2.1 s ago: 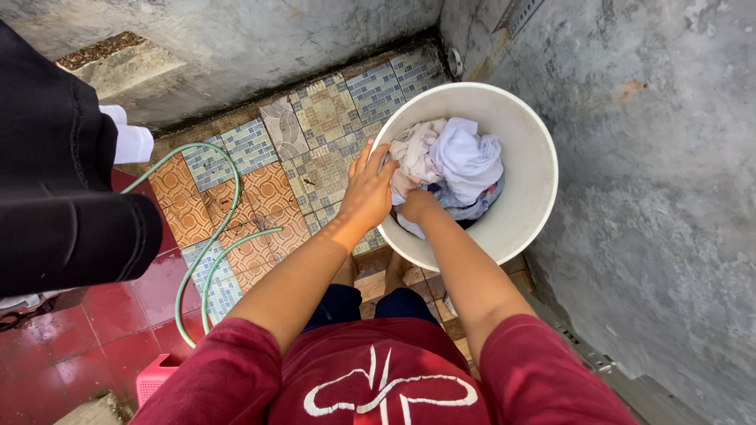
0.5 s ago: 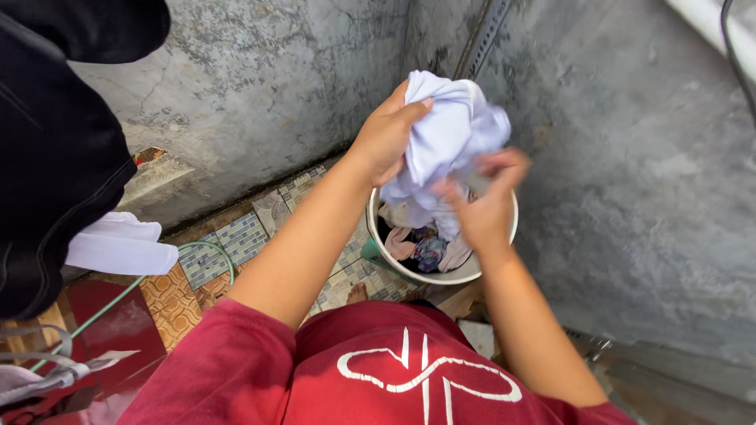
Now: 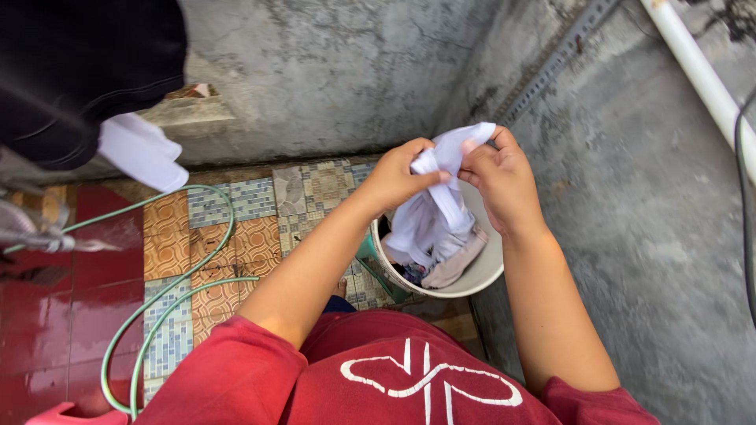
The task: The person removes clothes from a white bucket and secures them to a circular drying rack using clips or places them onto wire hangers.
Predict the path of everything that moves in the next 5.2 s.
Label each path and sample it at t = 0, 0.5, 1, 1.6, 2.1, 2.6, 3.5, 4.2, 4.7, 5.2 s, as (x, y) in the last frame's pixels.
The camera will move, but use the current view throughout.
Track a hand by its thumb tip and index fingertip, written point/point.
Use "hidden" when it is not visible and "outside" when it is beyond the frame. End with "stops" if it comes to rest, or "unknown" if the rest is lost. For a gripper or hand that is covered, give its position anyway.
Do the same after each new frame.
white tank top: (435, 201) (300, 186) (143, 203) (32, 279) (99, 176) (89, 10) outside outside outside (106, 38)
black drawstring shorts: (83, 65) (83, 65) (83, 65) (83, 65) (83, 65) (83, 65) (83, 65) (83, 65) (83, 65) outside
left hand: (447, 179)/(438, 160) (248, 113)/(239, 98) (82, 163)/(71, 155) (25, 221)/outside (42, 207)/(35, 202) outside outside outside outside outside
right hand: (469, 145)/(471, 133) (254, 105)/(263, 99) (21, 79)/(29, 74) outside outside outside unknown

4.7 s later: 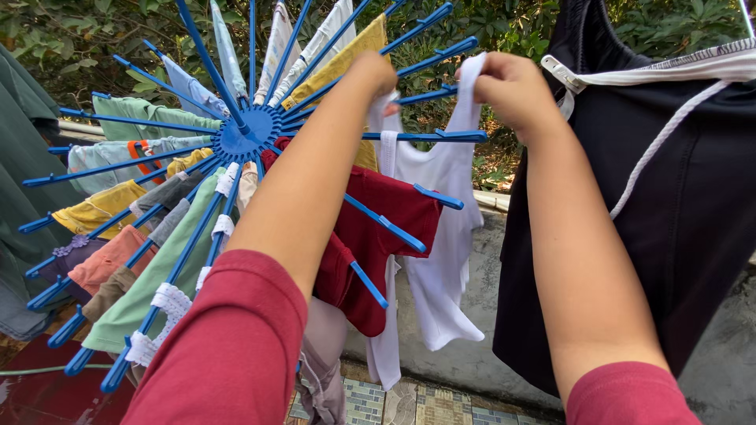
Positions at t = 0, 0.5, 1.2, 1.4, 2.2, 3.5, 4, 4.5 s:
white tank top: (439, 236) (392, 265) (380, 248) (382, 261) (386, 274) (377, 249) stops
blue circular drying rack: (248, 132) (229, 123) (196, 130) (200, 138) (195, 143) (183, 158) stops
black drawstring shorts: (661, 201) (565, 207) outside (590, 287) stops
left hand: (391, 78)/(392, 79) (449, 114)/(437, 115) (374, 149)/(379, 149) (385, 149)/(385, 140) (406, 158)/(397, 153) (390, 134)/(386, 125) (546, 380)/(570, 335) outside
right hand: (468, 81)/(458, 72) (626, 26)/(639, 7) (542, 61)/(551, 28) (397, 147)/(399, 118) (406, 138)/(407, 126) (421, 168)/(425, 143) (601, 376)/(611, 343) outside

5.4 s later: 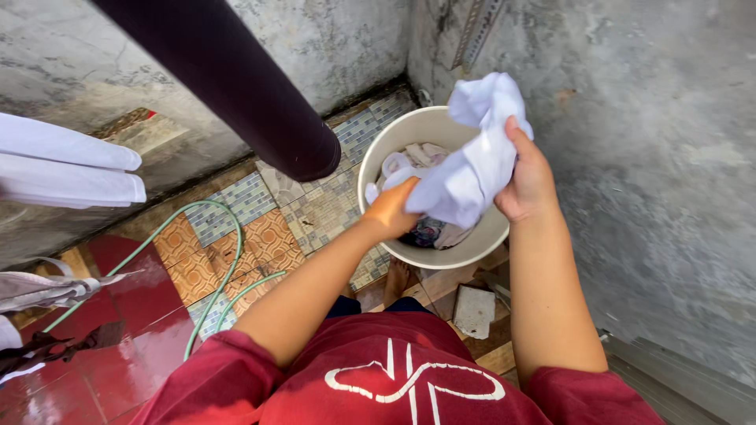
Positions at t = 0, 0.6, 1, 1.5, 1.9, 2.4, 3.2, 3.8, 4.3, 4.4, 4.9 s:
white tank top: (472, 159) (417, 183) (139, 270) outside outside outside hidden hidden outside outside hidden
left hand: (425, 213)/(427, 181) (398, 183)/(377, 128) (80, 175)/(58, 172) outside outside outside unknown
right hand: (505, 126)/(481, 123) (404, 193)/(403, 171) (221, 118)/(241, 93) (124, 182)/(126, 155) (39, 67)/(29, 56) outside unknown

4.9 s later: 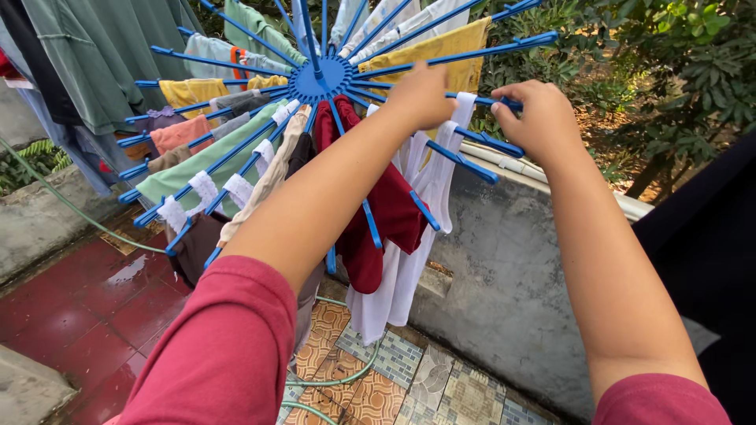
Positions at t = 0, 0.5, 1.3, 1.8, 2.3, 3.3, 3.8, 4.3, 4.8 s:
blue circular drying rack: (321, 79) (326, 96) hidden hidden hidden hidden hidden hidden hidden
left hand: (457, 105)/(442, 83) (493, 252)/(490, 196) (545, 359)/(537, 339) (323, 308)/(317, 303) (439, 344)/(437, 329) outside outside outside outside
right hand: (492, 113)/(495, 97) (529, 193)/(555, 145) (573, 405)/(610, 346) (371, 331)/(370, 289) (523, 371)/(544, 338) outside outside outside outside

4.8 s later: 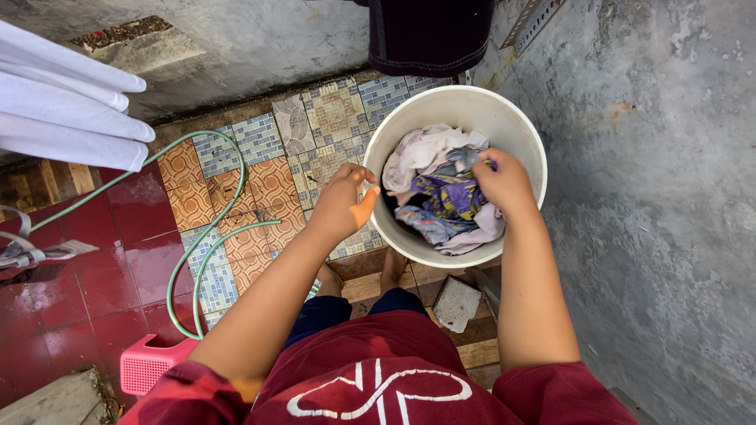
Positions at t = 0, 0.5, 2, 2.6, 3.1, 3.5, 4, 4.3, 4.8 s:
purple and yellow patterned cloth: (455, 195) (463, 167) hidden hidden hidden hidden hidden hidden hidden
left hand: (377, 192)/(374, 180) (379, 213)/(382, 192) outside outside outside outside outside outside unknown
right hand: (476, 165)/(476, 162) (481, 159)/(490, 136) outside outside outside outside outside outside unknown

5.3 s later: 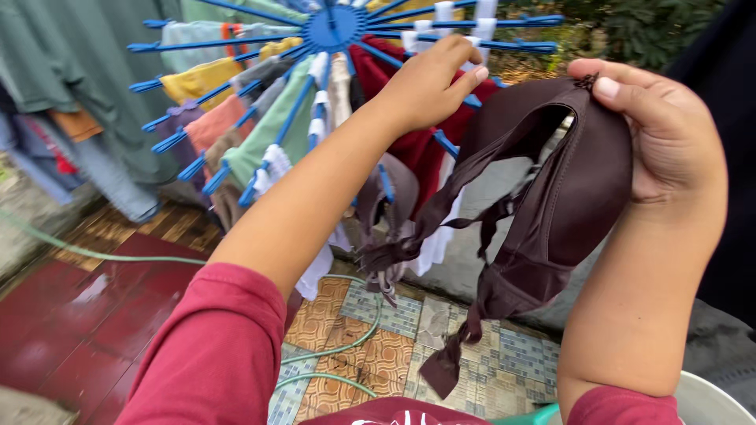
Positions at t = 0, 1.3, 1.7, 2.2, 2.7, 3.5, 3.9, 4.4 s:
white tank top: (512, 76) (512, 76) (512, 76) (512, 76) (512, 76) (459, 187) (521, 144) (693, 171)
dark brown bra: (561, 177) (558, 52) (519, 114) (530, 153) (545, 140) (566, 148) stops
blue circular drying rack: (334, 27) (345, 48) (352, 49) (374, 40) (390, 38) (389, 26) stops
left hand: (481, 76)/(475, 63) (449, 57)/(453, 44) (427, 69)/(430, 66) (437, 82)/(442, 77) (440, 81)/(451, 72) (404, 78)/(405, 64) (460, 20)/(448, 18) (693, 42)/(700, 19)
right hand: (602, 90)/(577, 68) (539, 21)/(540, 7) (483, 82)/(486, 69) (519, 133)/(533, 127) (525, 109)/(540, 102) (450, 115)/(455, 110) (529, 50)/(525, 27) (711, 51)/(752, 10)

